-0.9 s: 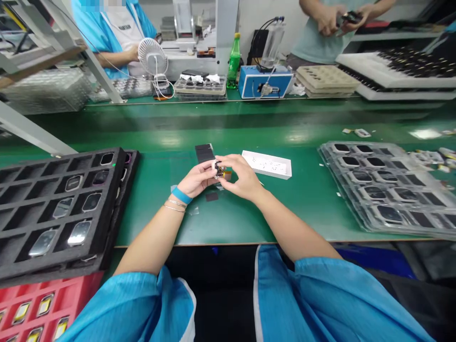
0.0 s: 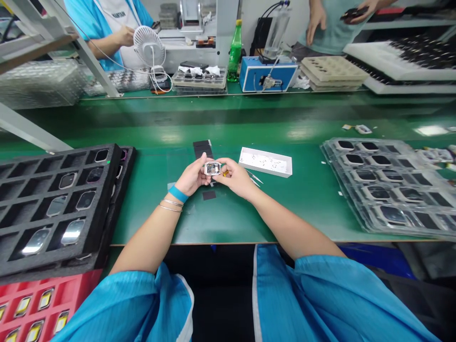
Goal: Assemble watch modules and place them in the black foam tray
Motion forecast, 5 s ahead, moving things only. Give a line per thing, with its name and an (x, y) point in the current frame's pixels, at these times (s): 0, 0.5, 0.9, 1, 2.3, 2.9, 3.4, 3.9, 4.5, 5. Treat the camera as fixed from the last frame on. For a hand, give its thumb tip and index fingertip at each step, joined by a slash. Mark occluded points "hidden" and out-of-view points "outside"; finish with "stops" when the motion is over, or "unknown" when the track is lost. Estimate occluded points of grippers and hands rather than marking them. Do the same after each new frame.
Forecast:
white watch module with yellow battery: (212, 168) (209, 161) (211, 163) (210, 163) (214, 167) (215, 168) (214, 168) (207, 161) (218, 173) (220, 174)
left hand: (209, 152)/(215, 162) (213, 163)/(213, 155) (214, 166)/(212, 152) (216, 170)/(213, 152) (213, 169)/(213, 158) (219, 172)/(214, 160) (217, 169)/(214, 160) (207, 162)/(205, 154) (219, 173)/(219, 163) (220, 173)/(222, 166)
right hand: (213, 177)/(214, 164) (211, 176)/(214, 170) (218, 169)/(219, 167) (216, 170)/(217, 170) (257, 151)/(252, 152) (222, 168)/(221, 171) (220, 167)/(220, 169) (216, 173)/(217, 167) (223, 163)/(219, 161) (222, 164)/(218, 162)

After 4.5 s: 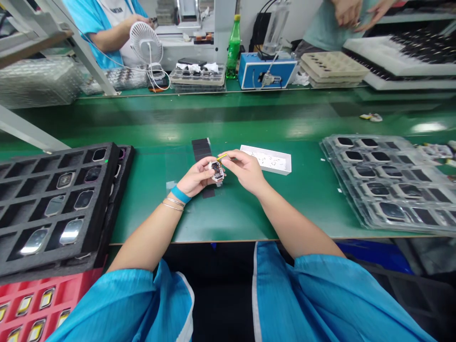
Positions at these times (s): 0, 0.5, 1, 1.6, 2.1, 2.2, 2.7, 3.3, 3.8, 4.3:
white watch module with yellow battery: (217, 171) (219, 172) (218, 175) (201, 167) (203, 180) (203, 180) (204, 177) (209, 176) stops
left hand: (218, 171)/(217, 161) (219, 171)/(221, 164) (223, 173)/(221, 167) (204, 166)/(205, 162) (209, 179)/(211, 176) (208, 180)/(210, 177) (210, 176)/(209, 173) (214, 176)/(213, 173) stops
right hand: (222, 161)/(217, 159) (220, 161)/(216, 160) (218, 164)/(214, 164) (214, 185)/(213, 187) (212, 187)/(212, 189) (211, 187)/(212, 188) (215, 179)/(218, 181) (213, 178)/(217, 176) stops

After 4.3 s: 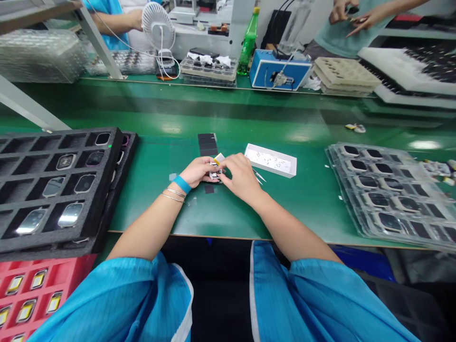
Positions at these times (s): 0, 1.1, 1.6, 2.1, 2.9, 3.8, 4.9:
white watch module with yellow battery: (215, 172) (219, 172) (216, 166) (217, 164) (222, 169) (221, 165) (215, 162)
left hand: (222, 170)/(219, 167) (224, 171)/(224, 169) (219, 163)/(222, 158) (222, 164)/(223, 159) (230, 173)/(229, 168) (229, 167)/(228, 163) (217, 170)/(219, 153)
right hand: (221, 173)/(220, 170) (222, 162)/(223, 165) (220, 167)/(216, 168) (221, 168)/(221, 168) (216, 178)/(213, 158) (216, 174)/(214, 154) (225, 161)/(223, 154)

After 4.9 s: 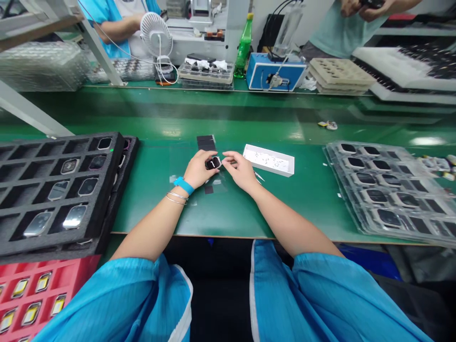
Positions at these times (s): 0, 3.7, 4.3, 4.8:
white watch module with yellow battery: (331, 125) (331, 125) (303, 106) (279, 89)
left hand: (215, 171)/(217, 155) (205, 160)/(208, 154) unknown
right hand: (223, 162)/(220, 155) (309, 103)/(307, 106) unknown

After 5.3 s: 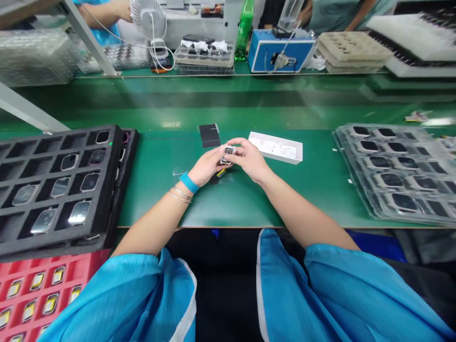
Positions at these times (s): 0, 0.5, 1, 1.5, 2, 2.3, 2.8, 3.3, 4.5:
left hand: (225, 144)/(233, 146) (227, 148)/(231, 142) (231, 160)/(226, 140) (231, 161)/(223, 141) (230, 159)/(224, 141) (222, 152)/(221, 138) (228, 156)/(224, 142) (229, 157)/(226, 143) (224, 153)/(222, 142)
right hand: (223, 156)/(227, 145) (230, 152)/(236, 149) (230, 156)/(228, 156) (231, 156)/(226, 156) (232, 155)/(227, 156) (266, 135)/(261, 138) (231, 152)/(230, 154) (232, 151)/(230, 153) (237, 155)/(234, 145)

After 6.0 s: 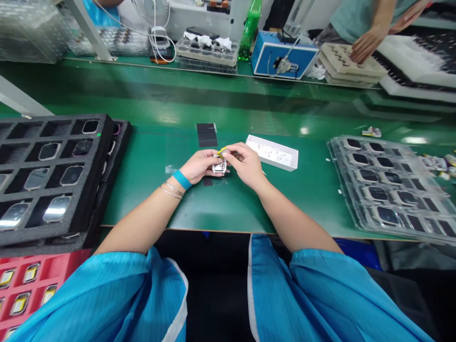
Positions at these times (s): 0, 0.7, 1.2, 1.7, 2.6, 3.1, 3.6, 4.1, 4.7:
white watch module with yellow battery: (219, 164) (202, 170) (202, 169) (203, 165) (215, 167) (214, 165) (219, 162) (218, 164) (217, 158)
left hand: (225, 161)/(225, 158) (208, 168)/(211, 166) (209, 168)/(211, 166) (210, 162)/(211, 160) (220, 161)/(218, 160) (221, 160)/(218, 157) (224, 166)/(225, 156) (221, 163)/(224, 155) (223, 158)/(224, 151)
right hand: (223, 153)/(222, 151) (210, 179)/(209, 178) (210, 177)/(210, 178) (220, 169)/(223, 171) (218, 166)/(225, 161) (219, 163)/(221, 158) (227, 151)/(224, 153) (221, 158)/(216, 161) (220, 164)/(221, 150)

